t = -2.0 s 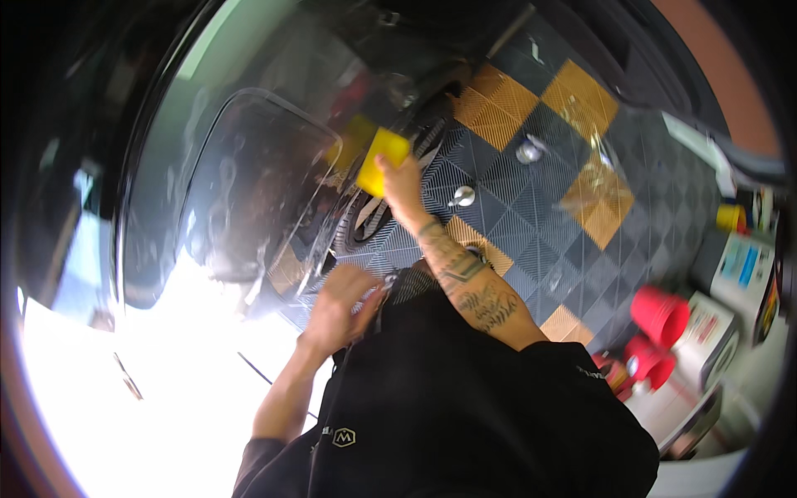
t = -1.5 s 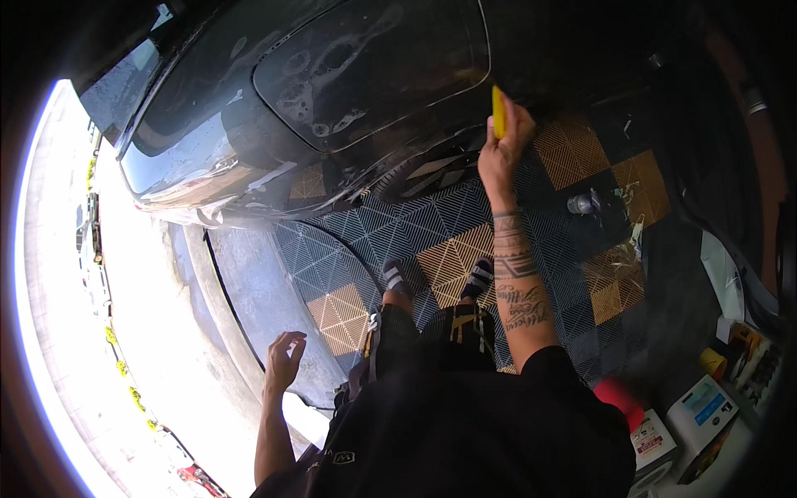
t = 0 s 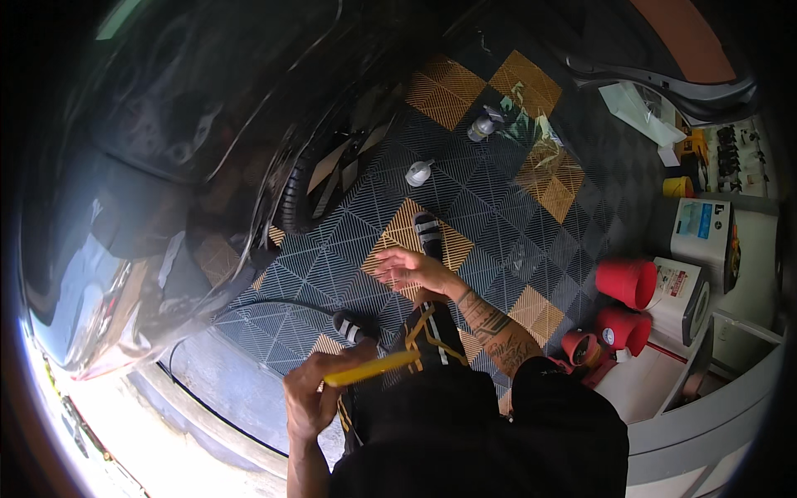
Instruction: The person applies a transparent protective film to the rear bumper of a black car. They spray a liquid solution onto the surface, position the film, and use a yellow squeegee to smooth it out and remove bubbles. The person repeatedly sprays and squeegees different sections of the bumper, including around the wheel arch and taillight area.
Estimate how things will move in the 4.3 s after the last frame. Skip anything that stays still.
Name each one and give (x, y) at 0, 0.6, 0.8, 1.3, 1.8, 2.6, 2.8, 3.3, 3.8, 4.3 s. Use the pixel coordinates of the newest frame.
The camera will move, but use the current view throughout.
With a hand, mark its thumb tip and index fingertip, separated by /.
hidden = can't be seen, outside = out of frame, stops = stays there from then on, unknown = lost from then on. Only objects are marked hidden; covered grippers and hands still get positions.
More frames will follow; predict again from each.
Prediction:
yellow squeegee: (371, 369) (465, 139) (502, 378) stops
grey trigger spray bottle: (483, 126) (486, 128) (486, 145) (506, 224) (325, 383) (229, 380) (204, 359) (198, 355) (184, 362) (165, 375)
transparent protective film: (131, 255) (131, 255) (131, 255) (131, 255) (155, 264) (158, 326) (161, 321) (156, 311) (143, 315) (134, 316)
left hand: (353, 373)/(348, 362) (479, 157)/(469, 143) (419, 185)/(399, 169) (169, 360)/(163, 348) (148, 335)/(154, 333) (185, 396)/(176, 396) (183, 390)/(173, 392) (175, 384)/(164, 389) (179, 396)/(172, 397) (115, 383)/(111, 357)
right hand: (391, 274)/(385, 262) (495, 131)/(495, 126) (492, 151)/(490, 148) (533, 192)/(532, 177) (320, 367)/(320, 354) (203, 376)/(197, 357) (183, 359)/(185, 341) (177, 338)/(181, 332) (164, 348)/(168, 338) (150, 360)/(148, 353)

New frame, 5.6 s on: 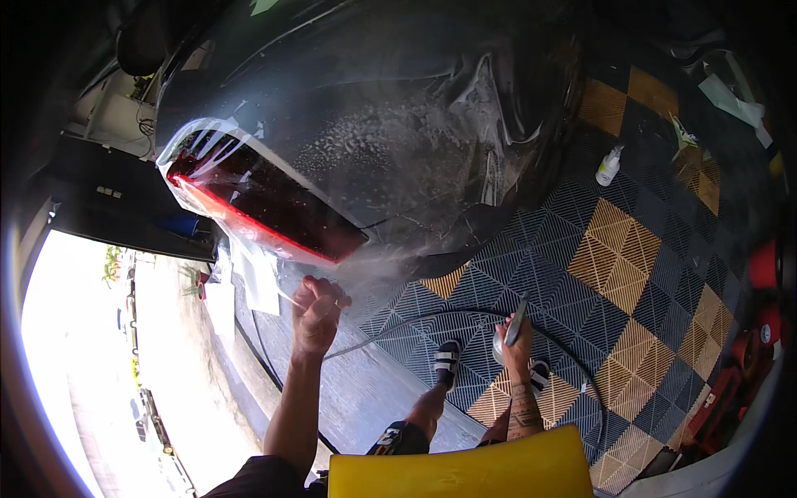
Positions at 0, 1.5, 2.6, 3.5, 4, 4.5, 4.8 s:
yellow squeegee: (458, 471) (458, 471) (458, 471) (292, 465) hidden hidden hidden
grey trigger spray bottle: (508, 339) (582, 338) stops
transparent protective film: (367, 193) (321, 158) (337, 177) (388, 162) stops
left hand: (330, 307)/(324, 303) (282, 236)/(326, 202) (321, 278)/(330, 285) outside/(268, 447) (393, 497)/(405, 485) (374, 472)/(379, 466) (342, 453)/(343, 453)
right hand: (492, 333)/(508, 322) (349, 293)/(338, 296) (353, 307)/(346, 307) outside (585, 374)/(587, 374) (585, 477)/(585, 475) (602, 466)/(600, 463)

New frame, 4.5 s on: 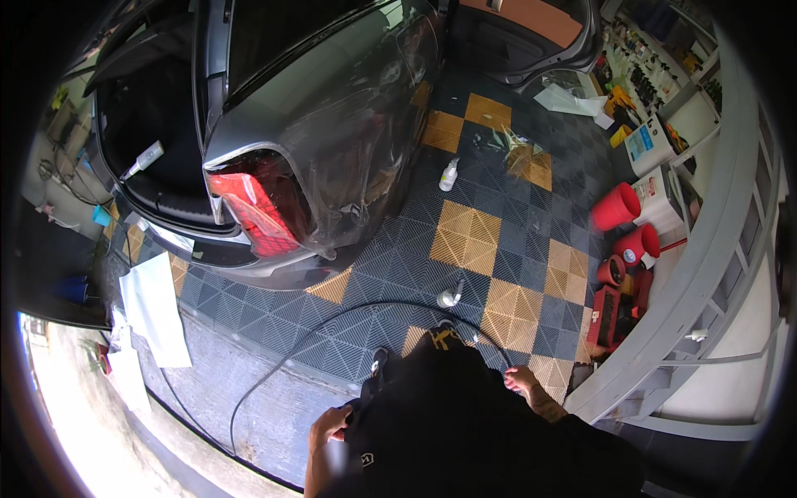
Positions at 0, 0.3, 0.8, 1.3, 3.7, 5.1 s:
left hand: (351, 416)/(350, 415) (321, 406)/(321, 409) (405, 468)/(415, 471) (431, 476)/(432, 477) unknown
right hand: (504, 374)/(503, 375) (511, 363)/(509, 363) (550, 312)/(549, 313) (515, 266)/(513, 269) unknown

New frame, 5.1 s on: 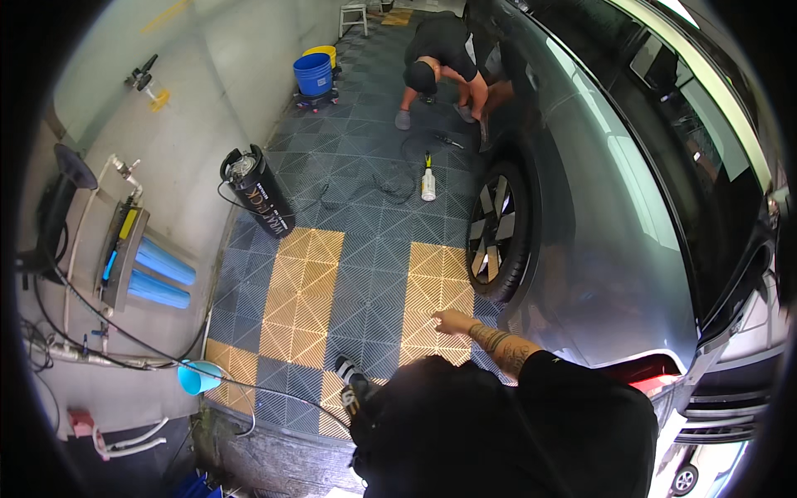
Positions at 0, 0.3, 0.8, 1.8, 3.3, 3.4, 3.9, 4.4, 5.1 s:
black pressure sprayer tank: (259, 193) (259, 193) (259, 193) (259, 193) (252, 198) (249, 197) (236, 223) (259, 353) outside
black sprayer hose with nozzle: (405, 162) (405, 162) (405, 162) (379, 130) (267, 244) (279, 255) (521, 382) (562, 468) (632, 471)
left hand: (332, 484)/(328, 480) (197, 340)/(195, 337) (258, 246)/(256, 248) (357, 129)/(359, 144) (283, 227)/(287, 223) (299, 236)/(301, 230) (528, 359)/(515, 350) (627, 494)/(619, 493) (694, 461)/(689, 461)
right hand: (437, 335)/(434, 322) (428, 290)/(431, 284) (391, 176)/(392, 182) (376, 142)/(375, 145) (243, 179)/(244, 176) (242, 178)/(242, 175) (232, 201)/(231, 192) (248, 329)/(244, 320) outside

